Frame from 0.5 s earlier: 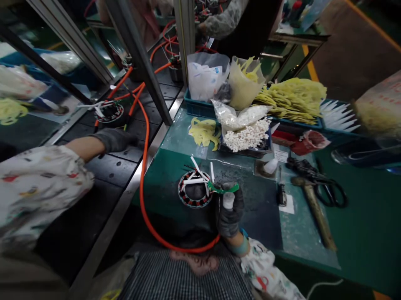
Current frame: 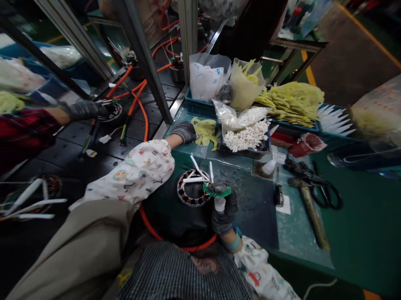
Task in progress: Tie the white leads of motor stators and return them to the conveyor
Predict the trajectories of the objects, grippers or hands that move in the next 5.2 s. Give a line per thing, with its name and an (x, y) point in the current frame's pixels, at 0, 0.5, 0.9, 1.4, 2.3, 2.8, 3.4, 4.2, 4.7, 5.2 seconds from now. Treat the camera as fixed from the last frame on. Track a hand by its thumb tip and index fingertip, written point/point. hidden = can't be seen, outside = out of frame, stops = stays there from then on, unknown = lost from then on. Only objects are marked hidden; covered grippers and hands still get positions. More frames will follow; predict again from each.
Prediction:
motor stator with white leads and orange cable: (194, 189) (194, 189) (195, 188) (191, 188) (199, 198) (201, 197) (203, 198) (211, 197) (212, 195) (211, 193)
curved green circuit board: (217, 193) (230, 184) (227, 193) hidden hidden (200, 208) (198, 214) (212, 211) stops
thin yellow insulating piece: hidden (194, 177) (204, 200) hidden hidden hidden hidden hidden hidden hidden
left hand: (202, 135)/(193, 135) (183, 182)/(193, 169) (190, 207)/(203, 198) (168, 191)/(177, 182) (190, 211)/(197, 181) (195, 210)/(200, 183) (206, 219)/(206, 188) (212, 210)/(222, 183) (215, 210)/(224, 182) (226, 224)/(225, 182)
right hand: (217, 194)/(214, 190) (241, 177)/(226, 176) (231, 192)/(221, 187) (188, 198)/(184, 189) (193, 216)/(184, 210) (206, 213)/(202, 201) (206, 209)/(213, 186) (218, 207)/(213, 201) (218, 207)/(213, 200) (218, 206)/(211, 198)

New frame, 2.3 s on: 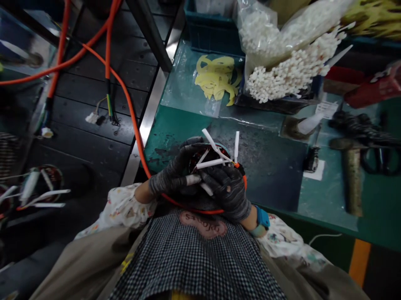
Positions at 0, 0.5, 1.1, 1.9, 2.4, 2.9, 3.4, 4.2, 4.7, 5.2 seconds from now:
motor stator with white leads and orange cable: (209, 165) (212, 165) (215, 166) (225, 163) (226, 161) (225, 159) (215, 155) (202, 147) stops
curved green circuit board: hidden (211, 174) (210, 180) (225, 176) (226, 175) (225, 174) (217, 172) (201, 160) (208, 162) (210, 163)
white cable tie: hidden hidden hidden hidden hidden hidden hidden hidden (287, 102) (240, 148)
left hand: (200, 177)/(207, 145) (206, 176)/(210, 147) (219, 184)/(218, 154) (225, 177)/(240, 147) (229, 176)/(243, 145) (242, 192)/(244, 145) (215, 168)/(219, 137) (199, 175)/(213, 163) (203, 169)/(209, 163) (211, 167)/(209, 166)
right hand: (204, 180)/(194, 175) (218, 177)/(213, 166) (218, 174)/(227, 150) (232, 172)/(227, 166) (231, 172)/(226, 165) (231, 171)/(224, 162) (217, 164)/(213, 158) (268, 128)/(266, 120) (294, 120)/(294, 121) unknown

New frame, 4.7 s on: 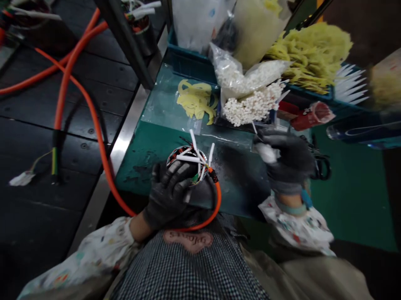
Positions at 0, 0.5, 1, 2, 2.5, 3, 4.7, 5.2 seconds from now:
motor stator with white leads and orange cable: (187, 166) (188, 167) (188, 167) (189, 166) (190, 165) (186, 165) (178, 162) (176, 161)
curved green circuit board: (192, 179) (194, 180) hidden hidden (195, 178) (182, 178) (189, 167) (187, 168)
white cable tie: (255, 130) (221, 165) (198, 189) (198, 185) (203, 175) hidden (196, 150) (196, 149)
white cable tie: hidden hidden hidden hidden hidden hidden (194, 182) (191, 194)
left hand: (187, 187)/(193, 180) (195, 184)/(193, 183) (195, 185)/(198, 181) (197, 184)/(196, 182) (200, 186)/(199, 181) (175, 184)/(190, 180) (178, 179)/(174, 176) (179, 179)/(177, 174)

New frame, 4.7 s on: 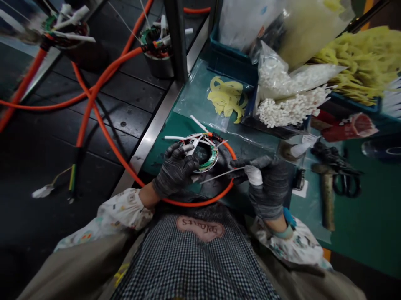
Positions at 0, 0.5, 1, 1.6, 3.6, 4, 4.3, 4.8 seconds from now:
motor stator with white leads and orange cable: (201, 154) (200, 154) (200, 154) (199, 154) hidden (202, 166) (203, 167) (213, 165)
curved green circuit board: (211, 161) (210, 161) hidden hidden hidden (206, 174) (208, 175) (215, 173)
white cable tie: (220, 145) (221, 144) (223, 143) (231, 142) hidden (228, 184) (233, 188) (244, 181)
white cable tie: (222, 174) (214, 186) (205, 153) (203, 172) hidden (203, 196) (206, 206) (210, 197)
small white glue bottle: (299, 149) (299, 149) (299, 149) (299, 149) (246, 185) (213, 192) (210, 190) (231, 186)
right hand: (249, 161)/(247, 168) (227, 212)/(220, 199) (198, 162)/(203, 154) (202, 162)/(200, 160) (243, 179)/(243, 175) (210, 193)/(207, 179) (204, 189)/(205, 180) (221, 183)/(219, 173)

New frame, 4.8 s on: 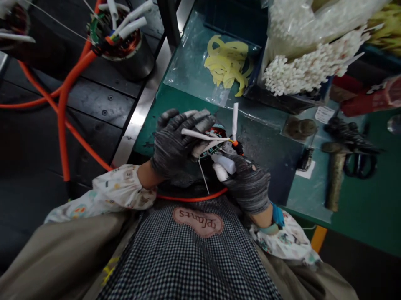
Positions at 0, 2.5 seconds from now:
motor stator with white leads and orange cable: (207, 143) (220, 139)
curved green circuit board: (210, 152) (218, 144)
small white glue bottle: (224, 163) (316, 121)
left hand: (206, 139)/(211, 121) (213, 139)/(230, 112)
right hand: (216, 162)/(215, 153) (220, 153)/(216, 152)

